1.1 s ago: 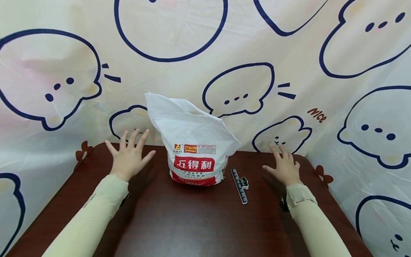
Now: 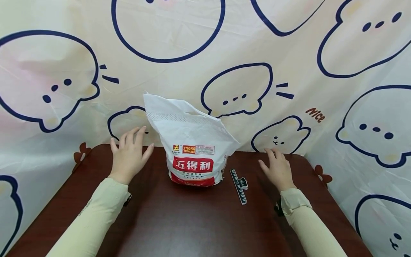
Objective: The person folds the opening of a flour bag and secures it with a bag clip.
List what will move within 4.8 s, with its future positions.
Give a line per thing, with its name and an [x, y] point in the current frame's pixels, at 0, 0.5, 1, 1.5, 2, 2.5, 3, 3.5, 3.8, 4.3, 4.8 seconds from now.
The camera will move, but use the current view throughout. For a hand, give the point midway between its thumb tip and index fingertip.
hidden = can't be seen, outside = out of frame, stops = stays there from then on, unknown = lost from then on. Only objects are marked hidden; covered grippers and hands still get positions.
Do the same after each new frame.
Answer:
left hand: [145, 137] [145, 133] [152, 131] [157, 128] [165, 121] [171, 119] [173, 114] [179, 113] [181, 112] [187, 111] [191, 113]
right hand: [259, 155] [257, 153] [255, 153] [251, 153] [245, 153] [240, 152] [236, 152] [232, 152] [230, 151] [227, 151] [226, 149]

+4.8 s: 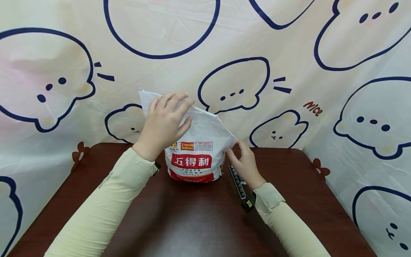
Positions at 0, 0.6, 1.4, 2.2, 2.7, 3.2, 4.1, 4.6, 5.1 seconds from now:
left hand: [188, 110] [192, 110] [192, 109] [187, 109] [187, 110] [187, 113] [195, 114] [201, 112] [199, 116]

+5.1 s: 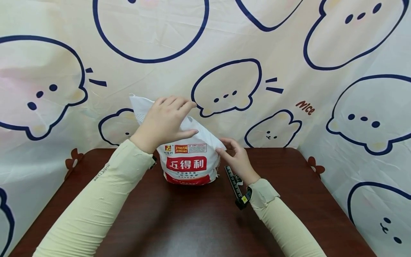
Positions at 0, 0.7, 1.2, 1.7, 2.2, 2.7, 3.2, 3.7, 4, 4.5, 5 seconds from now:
left hand: [192, 118] [183, 118] [176, 124] stops

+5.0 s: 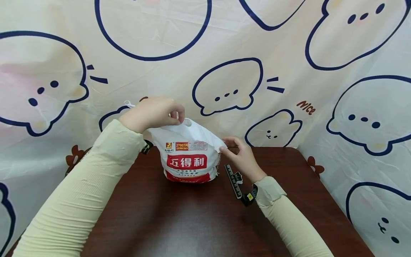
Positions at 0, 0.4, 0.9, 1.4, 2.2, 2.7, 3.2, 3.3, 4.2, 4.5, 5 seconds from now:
right hand: [217, 144] [219, 146] [221, 149] [225, 150] [229, 155] [232, 157] [232, 159] [232, 160] [235, 168] [235, 170] [234, 173]

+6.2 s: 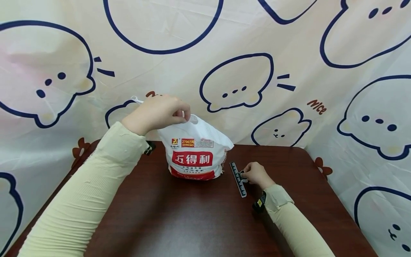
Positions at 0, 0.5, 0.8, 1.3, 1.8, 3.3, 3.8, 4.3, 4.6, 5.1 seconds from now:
black and white bag clip: [239, 180] [240, 179] [240, 179] [240, 180] [240, 179] [242, 179] [243, 177] [244, 175] [244, 170] [245, 163]
right hand: [239, 175] [239, 174] [240, 173] [239, 172] [239, 174] [239, 172] [240, 170] [243, 167] [243, 163] [244, 156]

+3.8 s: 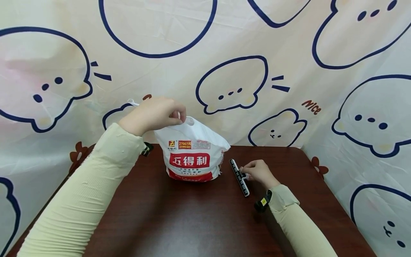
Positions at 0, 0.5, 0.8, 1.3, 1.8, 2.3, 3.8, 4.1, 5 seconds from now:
black and white bag clip: [240, 178] [242, 175] [241, 170] [242, 164] [243, 161] [245, 157] [247, 144] [248, 141] [246, 136]
right hand: [237, 171] [240, 167] [240, 164] [241, 157] [242, 154] [245, 150] [248, 138] [249, 136] [248, 131]

